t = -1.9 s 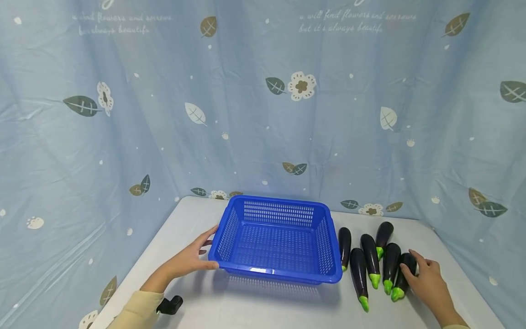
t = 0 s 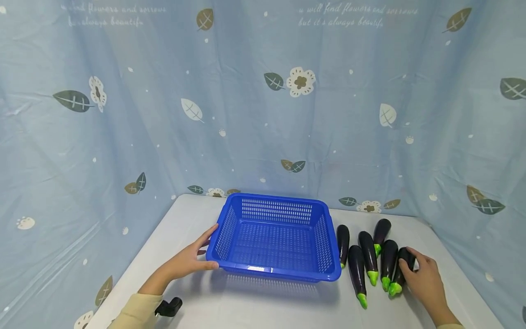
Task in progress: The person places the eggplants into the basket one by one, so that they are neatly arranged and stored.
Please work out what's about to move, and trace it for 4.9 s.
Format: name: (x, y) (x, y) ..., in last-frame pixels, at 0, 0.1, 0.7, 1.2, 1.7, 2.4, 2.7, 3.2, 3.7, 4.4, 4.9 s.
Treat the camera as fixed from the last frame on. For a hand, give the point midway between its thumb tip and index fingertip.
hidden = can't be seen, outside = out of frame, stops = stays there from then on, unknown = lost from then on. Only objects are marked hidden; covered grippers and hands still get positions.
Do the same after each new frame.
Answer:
dark purple eggplant with green stem: (402, 270) (402, 268) (399, 261) (389, 257) (379, 251) (366, 243) (361, 240) (352, 235) (344, 228) (330, 219) (322, 218)
right hand: (409, 256) (409, 255) (404, 250) (395, 244) (384, 237) (370, 229) (365, 225) (354, 219) (345, 213) (329, 203) (320, 202)

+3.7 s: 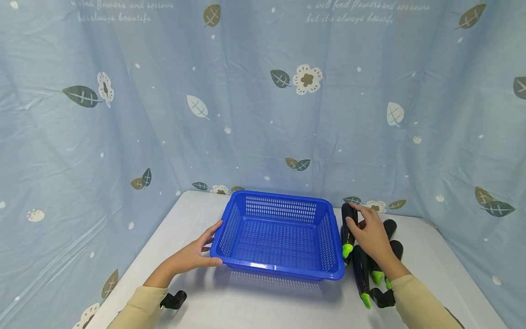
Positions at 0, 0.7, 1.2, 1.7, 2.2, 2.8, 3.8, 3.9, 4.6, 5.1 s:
dark purple eggplant with green stem: (348, 228) (335, 218) (326, 217) (320, 216) (318, 213) (310, 213) (292, 217) (291, 217) (280, 219) (271, 222)
right hand: (350, 212) (334, 203) (325, 201) (318, 201) (316, 198) (308, 197) (289, 204) (288, 204) (275, 205) (266, 209)

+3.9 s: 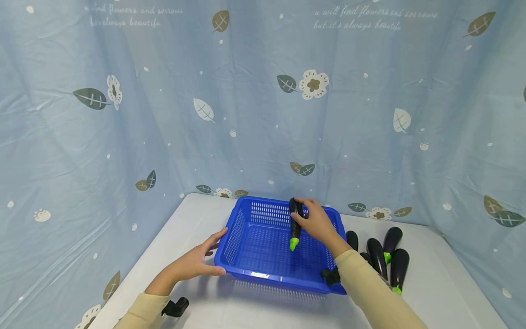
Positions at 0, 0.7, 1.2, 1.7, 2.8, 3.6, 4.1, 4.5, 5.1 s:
dark purple eggplant with green stem: (295, 222) (284, 224) (275, 227) (267, 230) (257, 238) (248, 240) stops
right hand: (292, 208) (279, 210) (270, 214) (261, 217) (251, 226) (252, 231) (252, 231) (257, 228) (266, 224)

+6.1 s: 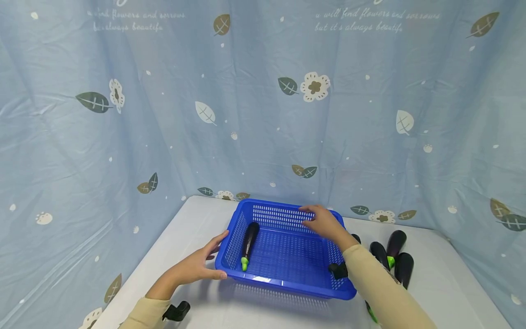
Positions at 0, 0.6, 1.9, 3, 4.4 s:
right hand: (301, 218) (312, 215) (351, 227) (385, 243) (405, 260)

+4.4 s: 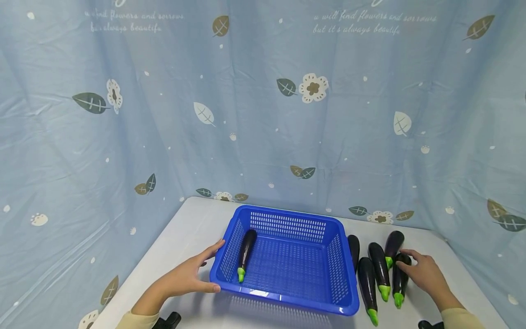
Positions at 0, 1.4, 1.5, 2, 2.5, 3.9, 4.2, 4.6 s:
dark purple eggplant with green stem: (400, 279) (402, 274) (402, 274) (395, 263) (385, 258) (356, 241) (349, 238) (341, 235)
right hand: (403, 261) (405, 256) (405, 255) (396, 245) (384, 241) (356, 222) (349, 219) (340, 216)

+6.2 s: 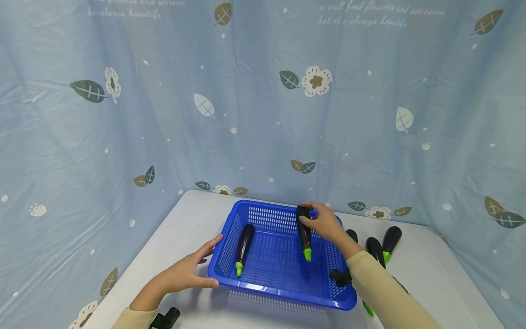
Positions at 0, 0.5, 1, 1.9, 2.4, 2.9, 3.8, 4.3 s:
dark purple eggplant with green stem: (304, 231) (289, 236) (280, 239) (268, 246) (262, 250) stops
right hand: (299, 213) (285, 218) (275, 222) (262, 230) (257, 235) (257, 236) (261, 235) (265, 232)

